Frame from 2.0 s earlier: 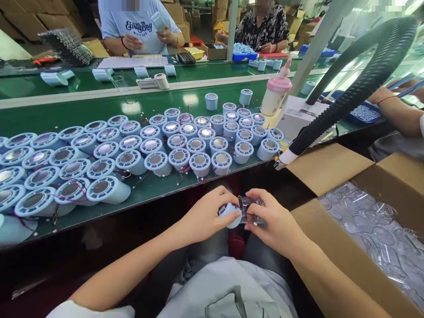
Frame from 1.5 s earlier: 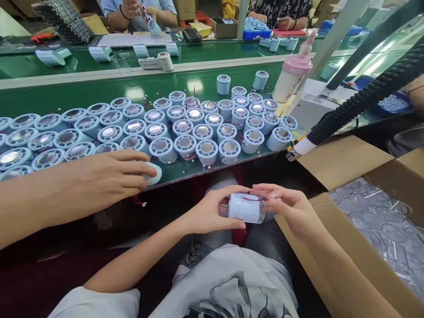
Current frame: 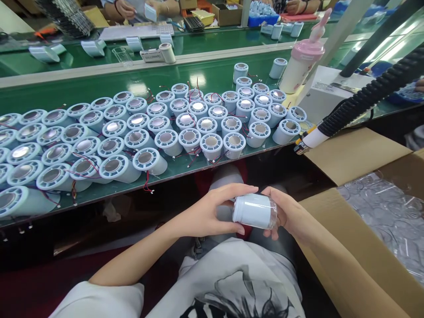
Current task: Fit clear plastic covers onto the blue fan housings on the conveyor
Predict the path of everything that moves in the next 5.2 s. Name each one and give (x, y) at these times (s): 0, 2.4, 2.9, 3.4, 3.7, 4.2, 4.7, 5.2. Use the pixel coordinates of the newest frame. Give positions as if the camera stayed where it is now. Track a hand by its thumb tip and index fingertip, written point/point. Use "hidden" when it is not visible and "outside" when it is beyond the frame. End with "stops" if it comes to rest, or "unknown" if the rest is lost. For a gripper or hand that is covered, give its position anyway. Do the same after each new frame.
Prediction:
light blue fan housing: (252, 211) (228, 68) stops
clear plastic cover: (257, 212) (228, 70) stops
light blue fan housing: hidden hidden (173, 66) (219, 131) (238, 201) (226, 213) (236, 205) (241, 202)
clear plastic cover: hidden hidden hidden (332, 190) (271, 199) (261, 203) (251, 209) (247, 203)
left hand: (247, 238)/(259, 190) (193, 75)/(188, 74) (182, 53)/(178, 56) (210, 108)/(226, 117) (243, 182)/(248, 195) (242, 195)/(241, 209) (247, 227)/(246, 196) (247, 221)/(246, 187)

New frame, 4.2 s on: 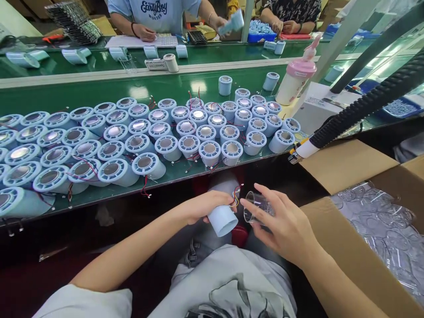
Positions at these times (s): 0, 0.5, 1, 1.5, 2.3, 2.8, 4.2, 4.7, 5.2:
light blue fan housing: (223, 219) (233, 211) (238, 208) (241, 217) (244, 219) (246, 220) hidden hidden (234, 209)
clear plastic cover: (257, 209) (247, 215) (243, 209) (246, 218) (249, 220) (252, 222) outside hidden hidden
left hand: (238, 202)/(238, 215) (243, 234)/(242, 202) (243, 227)/(243, 193) (241, 245)/(248, 197) (239, 249)/(250, 200) (246, 248)/(251, 200) unknown
right hand: (257, 215)/(240, 199) (248, 214)/(250, 224) (253, 223)/(249, 210) (255, 236)/(254, 209) (260, 211)/(253, 207) (265, 209)/(256, 211) outside (407, 225)/(407, 225) (384, 218)/(355, 208)

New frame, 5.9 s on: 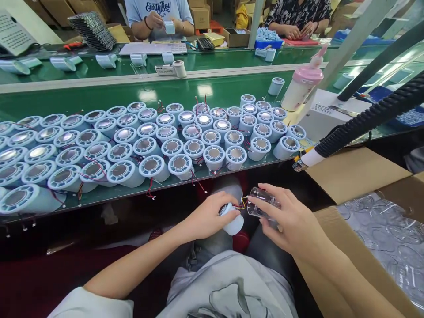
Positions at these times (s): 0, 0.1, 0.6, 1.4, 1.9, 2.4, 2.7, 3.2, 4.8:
light blue fan housing: (231, 219) (234, 221) (242, 218) (247, 223) (248, 226) (247, 229) (248, 229) (246, 223) (184, 68)
clear plastic cover: (263, 205) (256, 207) (252, 222) (252, 224) (253, 227) (252, 230) (252, 230) (250, 224) (186, 72)
left hand: (240, 214)/(242, 212) (242, 217)/(245, 216) (247, 242)/(252, 206) (245, 251)/(252, 203) (242, 257)/(253, 207) (242, 258)/(254, 209) (241, 258)/(255, 213) (245, 247)/(249, 203) (186, 87)/(182, 84)
right hand: (266, 216)/(248, 202) (265, 218)/(245, 207) (258, 210)/(261, 224) (259, 240)/(258, 217) (261, 230)/(257, 214) (262, 213)/(256, 217) (258, 205)/(254, 230) (271, 225)/(250, 204) unknown

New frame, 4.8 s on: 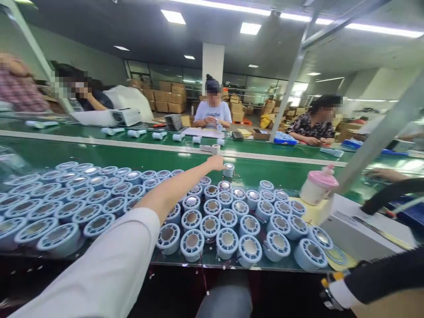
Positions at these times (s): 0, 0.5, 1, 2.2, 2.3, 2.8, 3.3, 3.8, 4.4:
light blue fan housing: hidden hidden (220, 246) outside outside outside outside outside outside
left hand: (225, 167)/(223, 164) (212, 181)/(209, 180) (220, 219)/(229, 238) outside outside outside outside outside outside

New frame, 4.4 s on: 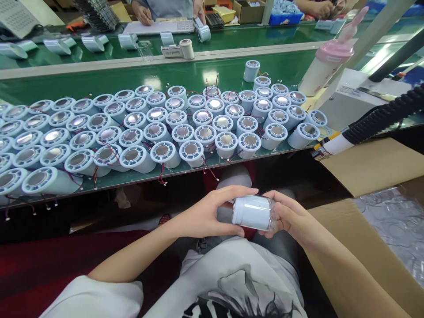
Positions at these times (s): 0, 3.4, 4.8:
light blue fan housing: (252, 213) (250, 68) (250, 68)
clear plastic cover: (257, 215) (250, 70) (250, 70)
light blue fan housing: hidden (193, 165) (236, 206)
clear plastic cover: hidden (289, 216) (250, 210)
left hand: (248, 239)/(258, 191) (196, 168)/(193, 147) (244, 231)/(247, 195)
right hand: (269, 201)/(262, 205) (297, 216)/(273, 211) (256, 200)/(258, 215)

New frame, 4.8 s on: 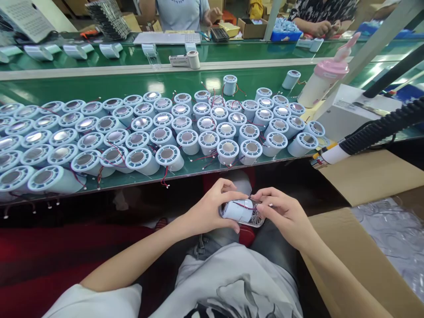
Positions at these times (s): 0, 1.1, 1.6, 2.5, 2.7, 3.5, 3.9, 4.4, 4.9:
light blue fan housing: (238, 210) (263, 247) (268, 238) (294, 170) (292, 173) (301, 233) (309, 249) (312, 258) (316, 270)
clear plastic cover: (252, 215) (269, 249) (274, 239) (296, 174) (295, 176) (307, 235) (313, 251) (316, 260) (317, 271)
left hand: (245, 235)/(248, 200) (259, 284)/(271, 222) (261, 270)/(277, 215) (308, 166)/(303, 157) (303, 175)/(297, 161) (309, 260)/(301, 213) (316, 290)/(312, 222) (315, 297)/(306, 221) (311, 303)/(316, 234)
right hand: (257, 205)/(259, 220) (282, 270)/(275, 231) (290, 241)/(277, 222) (302, 174)/(289, 173) (299, 176)/(287, 178) (339, 249)/(306, 214) (312, 275)/(320, 234) (319, 284)/(324, 245) (317, 289)/(327, 264)

